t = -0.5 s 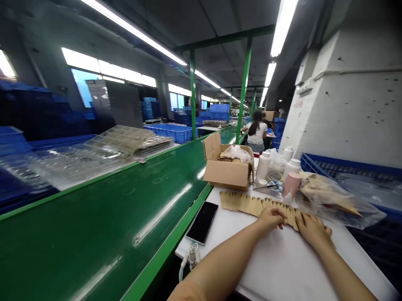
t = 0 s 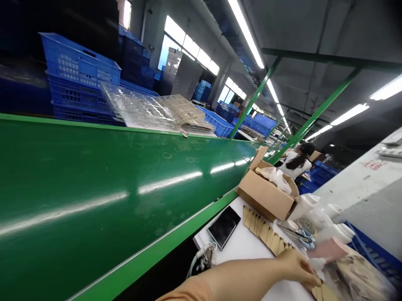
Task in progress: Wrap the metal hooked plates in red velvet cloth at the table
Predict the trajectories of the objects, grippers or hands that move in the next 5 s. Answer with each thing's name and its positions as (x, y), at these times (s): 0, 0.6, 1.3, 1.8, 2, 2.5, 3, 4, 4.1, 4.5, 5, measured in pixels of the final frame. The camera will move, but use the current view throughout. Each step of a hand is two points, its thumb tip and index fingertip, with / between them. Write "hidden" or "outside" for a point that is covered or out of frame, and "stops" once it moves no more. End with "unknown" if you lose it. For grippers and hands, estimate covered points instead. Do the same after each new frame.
dark red velvet square: hidden hidden hidden (333, 272) (330, 276) (331, 279) (339, 282) (335, 278) (336, 279) (340, 286) (342, 284)
tan backing paper square: hidden hidden (319, 269) (333, 275) (333, 283) (334, 294) (339, 289) (337, 285) (338, 286) (340, 291) (330, 297)
left hand: (325, 293)/(315, 282) (318, 283)/(317, 284) (320, 266)/(311, 262) (326, 277)/(317, 272) (329, 282)/(320, 277) (335, 281)/(322, 276) (341, 293)/(327, 284) (338, 283)/(322, 277) (339, 285)/(322, 279) (340, 292)/(327, 284) (350, 300)/(351, 285)

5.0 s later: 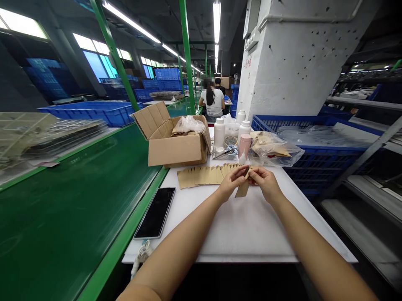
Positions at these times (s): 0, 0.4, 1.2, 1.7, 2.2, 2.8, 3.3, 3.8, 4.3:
left hand: (247, 180)/(249, 168) (244, 189)/(249, 166) (243, 191)/(254, 172) (244, 192)/(254, 174) (243, 192)/(254, 174) (245, 189)/(253, 175) (251, 185)/(252, 176) (247, 180)/(243, 182) (248, 179)/(243, 181)

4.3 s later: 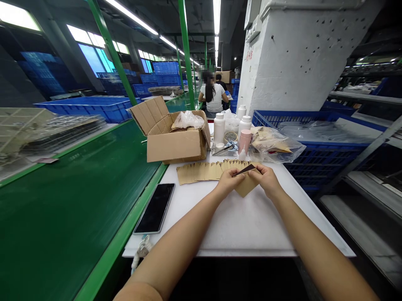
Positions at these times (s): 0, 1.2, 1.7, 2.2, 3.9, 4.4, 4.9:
dark red velvet square: (246, 169) (246, 166) (243, 168) (231, 159) (234, 167) stops
tan backing paper square: (247, 183) (244, 178) (249, 170) (294, 152) hidden (278, 148) (279, 148)
left hand: (248, 175)/(242, 177) (247, 172)/(241, 174) (243, 169)/(239, 173) (223, 160)/(221, 163) (232, 164)/(230, 167) (230, 164)/(229, 167) (228, 161)/(228, 165)
right hand: (249, 172)/(248, 171) (244, 171)/(247, 174) (248, 171)/(249, 172) (299, 158)/(305, 158) unknown

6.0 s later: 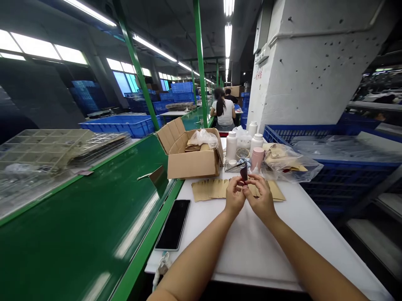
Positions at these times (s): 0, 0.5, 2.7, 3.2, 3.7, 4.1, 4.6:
dark red velvet square: (244, 175) (248, 175) (263, 177) (290, 213) (338, 280) outside (286, 296)
square metal plate with hook: (158, 178) (158, 178) hidden (136, 200) (218, 245) (255, 241) (254, 235)
left hand: (247, 186)/(246, 180) (251, 191)/(248, 179) (152, 167)/(154, 167) (135, 200)/(132, 199) (210, 246)/(204, 233) (248, 241)/(243, 233) outside
right hand: (245, 187)/(246, 184) (252, 183)/(255, 180) (270, 176)/(274, 176) unknown

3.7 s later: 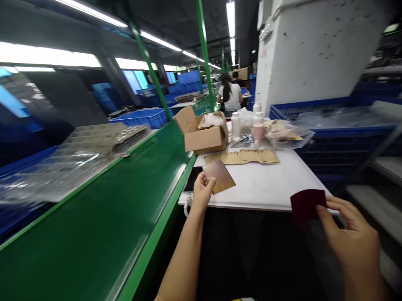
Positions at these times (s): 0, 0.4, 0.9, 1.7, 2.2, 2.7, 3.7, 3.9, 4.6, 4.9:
dark red velvet square: (294, 191) (323, 229) (260, 200) (253, 189) (246, 184) stops
square metal plate with hook: (219, 176) (246, 180) (243, 172) stops
left hand: (215, 178)/(211, 174) (242, 181)/(239, 178) (245, 204)/(244, 203) (242, 188)/(240, 191) (239, 181)/(236, 185) stops

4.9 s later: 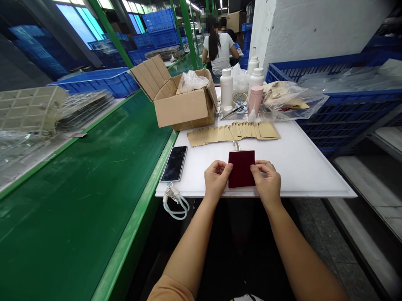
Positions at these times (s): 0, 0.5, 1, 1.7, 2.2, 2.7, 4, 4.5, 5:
left hand: (232, 164)/(228, 170) (232, 163)/(228, 169) (232, 159)/(226, 170) (241, 151)/(241, 152) (239, 151)/(240, 151) (227, 160)/(235, 162) (236, 180)/(238, 162) stops
right hand: (253, 166)/(251, 170) (253, 166)/(251, 170) (253, 165)/(251, 170) (253, 162)/(251, 169) (253, 164)/(260, 179) (247, 151)/(249, 157) (255, 186)/(253, 174) (256, 185)/(254, 178) (249, 175)/(253, 174)

